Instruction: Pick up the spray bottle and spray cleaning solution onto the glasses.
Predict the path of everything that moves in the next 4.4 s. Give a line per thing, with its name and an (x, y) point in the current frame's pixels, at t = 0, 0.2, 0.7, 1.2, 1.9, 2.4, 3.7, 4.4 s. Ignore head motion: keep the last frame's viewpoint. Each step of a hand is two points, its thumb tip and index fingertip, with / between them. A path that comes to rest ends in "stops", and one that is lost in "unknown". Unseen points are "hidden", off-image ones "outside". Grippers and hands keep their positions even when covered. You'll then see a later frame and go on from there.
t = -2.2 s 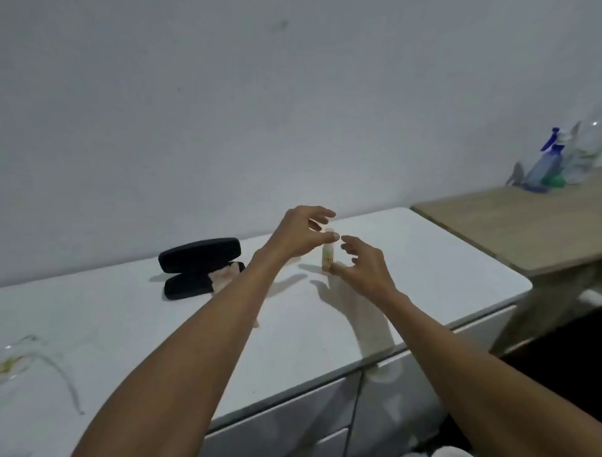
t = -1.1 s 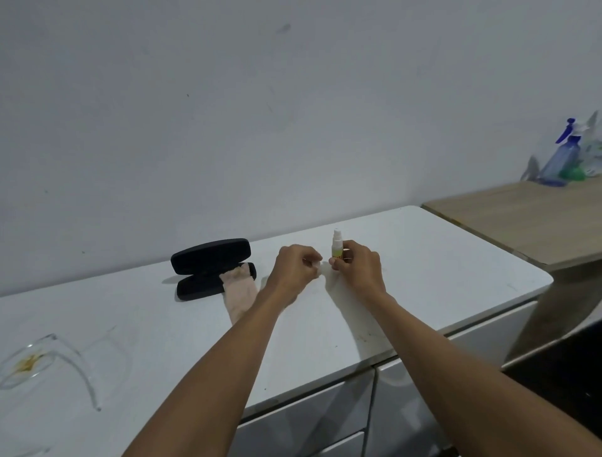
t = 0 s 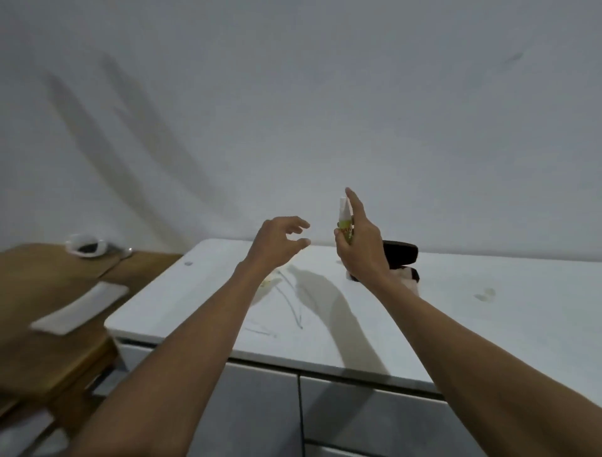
small spray bottle with green label: (344, 221) (306, 232) (288, 244) (321, 247) (285, 261) (284, 259) (299, 259) (282, 261)
clear-framed glasses: (273, 284) (273, 284) (248, 289) (244, 281) (257, 251) (256, 251) (253, 235) (265, 231)
left hand: (309, 242)/(308, 228) (245, 264)/(257, 254) (223, 305)/(228, 294) (214, 280)/(214, 274) (223, 254)/(224, 248) (222, 254)/(224, 248) (217, 241)/(214, 236) (228, 235)/(225, 230)
right hand: (341, 229)/(349, 189) (306, 242)/(306, 200) (288, 255)/(287, 213) (318, 257)/(318, 220) (279, 260)/(275, 238) (284, 256)/(280, 242) (300, 239)/(294, 231) (283, 250)/(275, 239)

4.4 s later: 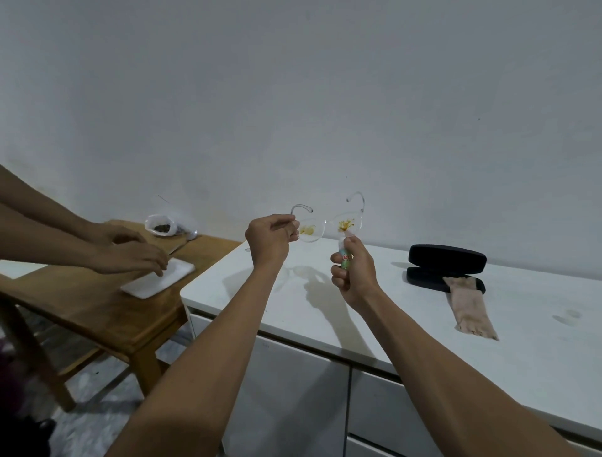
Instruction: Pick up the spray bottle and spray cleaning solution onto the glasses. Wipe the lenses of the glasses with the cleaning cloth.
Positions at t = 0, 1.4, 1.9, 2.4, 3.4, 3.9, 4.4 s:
small spray bottle with green label: (345, 254) outside outside outside stops
clear-framed glasses: (326, 225) (379, 247) (380, 250) (378, 254) (383, 250) (395, 249) (384, 250)
beige cleaning cloth: (470, 307) (470, 307) (470, 307) (466, 302) (411, 271) (408, 257) (410, 265)
left hand: (294, 226)/(291, 220) (346, 245)/(348, 239) (346, 250)/(349, 243) (345, 253)/(348, 248) (350, 249)/(350, 245) (361, 244)/(363, 240) (353, 246)/(354, 242)
right hand: (345, 245)/(338, 234) (601, 310)/outside (585, 292)/outside (466, 320)/(457, 313) (422, 257)/(414, 262) (414, 237)/(412, 235) (419, 247)/(408, 246)

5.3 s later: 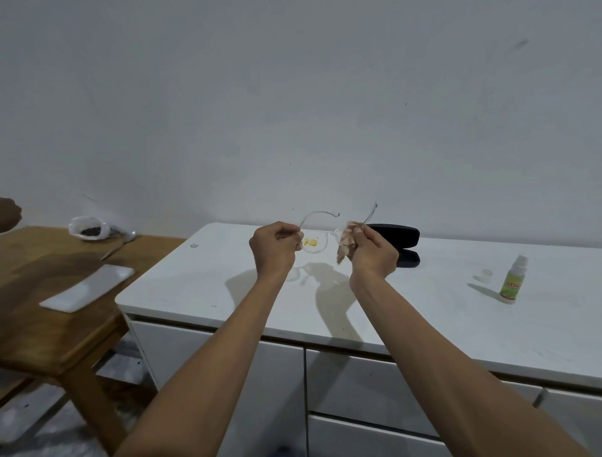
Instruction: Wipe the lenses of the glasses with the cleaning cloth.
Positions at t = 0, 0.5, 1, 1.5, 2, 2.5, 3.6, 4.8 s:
clear-framed glasses: (330, 236) (325, 243) (328, 224) (315, 232) (314, 222) (311, 236) (307, 243) (314, 231)
beige cleaning cloth: (346, 241) (337, 256) (335, 226) (336, 245) (323, 223) (336, 247) (329, 255) (290, 256)
left hand: (298, 237)/(298, 233) (294, 240)/(293, 236) (300, 225)/(302, 223) (284, 228)/(284, 227) (288, 223)/(287, 225) (279, 232)/(275, 235) (275, 236)/(274, 238) (273, 241)/(278, 237)
right hand: (355, 234)/(352, 228) (338, 250)/(337, 247) (339, 217)/(343, 214) (335, 239)/(336, 238) (325, 218)/(328, 212) (337, 242)/(336, 238) (331, 249)/(330, 247) (287, 249)/(286, 245)

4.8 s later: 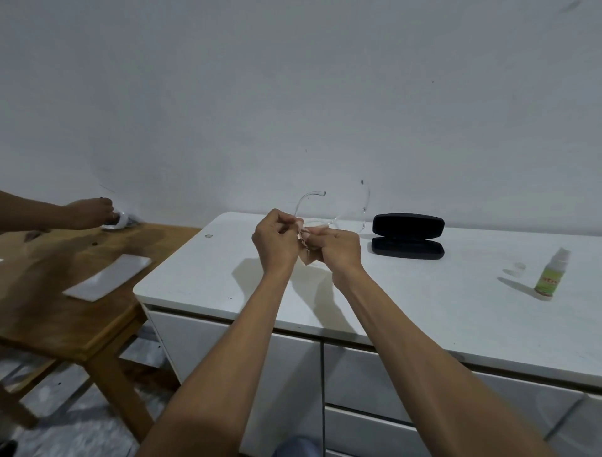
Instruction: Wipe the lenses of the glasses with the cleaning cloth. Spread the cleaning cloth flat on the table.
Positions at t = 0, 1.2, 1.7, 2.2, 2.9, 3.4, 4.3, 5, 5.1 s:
clear-framed glasses: (332, 221) (346, 218) (336, 223) (345, 207) (304, 224) (262, 247) stops
beige cleaning cloth: (308, 247) (321, 231) (312, 244) (320, 223) (323, 246) (354, 229) (349, 231) (425, 203) (428, 207)
left hand: (289, 231)/(295, 228) (312, 228)/(309, 231) (295, 232)/(297, 229) (308, 219)/(307, 221) (273, 221)/(271, 223) (232, 250)/(242, 242) (360, 206)/(356, 199) (402, 188)/(400, 182) (408, 185)/(404, 184)
right hand: (304, 240)/(303, 236) (324, 227)/(325, 222) (312, 245)/(311, 240) (319, 223)/(320, 215) (322, 244)/(321, 238) (352, 225)/(359, 212) (359, 191)/(357, 191) (425, 181)/(438, 184) (431, 183)/(438, 180)

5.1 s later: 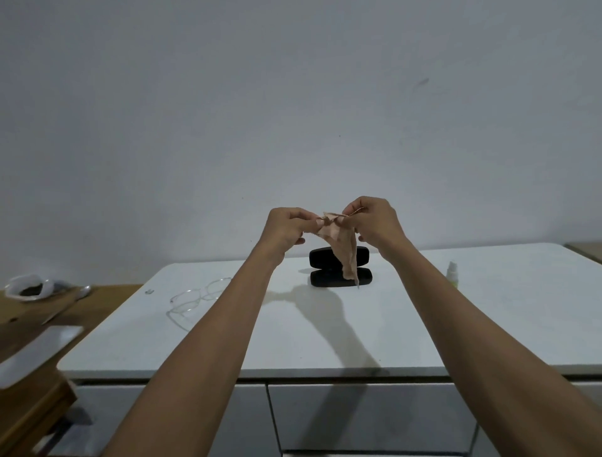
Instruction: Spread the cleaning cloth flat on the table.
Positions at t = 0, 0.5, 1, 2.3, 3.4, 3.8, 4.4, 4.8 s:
beige cleaning cloth: (341, 241) (325, 252) (326, 261) (332, 321) stops
left hand: (321, 224)/(319, 223) (328, 216)/(325, 218) (299, 235)/(302, 234) (311, 285)/(309, 289) (317, 316)/(314, 314) (325, 334)/(314, 310) (305, 326)/(292, 305) (187, 322)/(199, 304)
right hand: (340, 220)/(345, 218) (328, 221)/(331, 221) (354, 230)/(349, 229) (363, 292)/(359, 293) (355, 338)/(350, 333) (357, 325)/(353, 313) (340, 324)/(334, 305) (260, 309)/(245, 301)

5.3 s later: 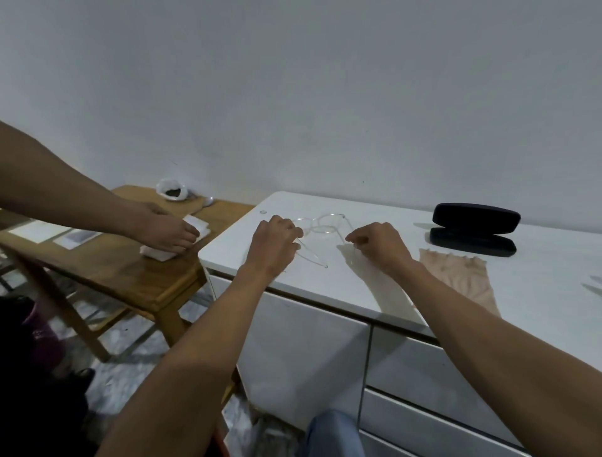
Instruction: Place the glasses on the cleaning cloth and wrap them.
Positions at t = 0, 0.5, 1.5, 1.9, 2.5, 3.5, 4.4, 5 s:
clear-framed glasses: (315, 227) (345, 220) (460, 281) (462, 283) (462, 281) (462, 281) (462, 281) (466, 284)
beige cleaning cloth: (461, 280) (461, 280) (461, 280) (461, 280) (449, 289) (457, 290) (463, 297) (465, 288)
left hand: (291, 252)/(294, 244) (320, 205)/(322, 202) (431, 250)/(431, 245) (421, 258)/(429, 242) (420, 254)/(423, 247) (439, 236)/(435, 254) (417, 297)/(424, 291) (427, 283)/(428, 287)
right hand: (366, 244)/(350, 240) (392, 204)/(382, 199) (528, 248)/(511, 238) (527, 259)/(509, 236) (492, 260)/(483, 255) (505, 261)/(492, 269) (511, 309)/(502, 303) (503, 293)/(498, 295)

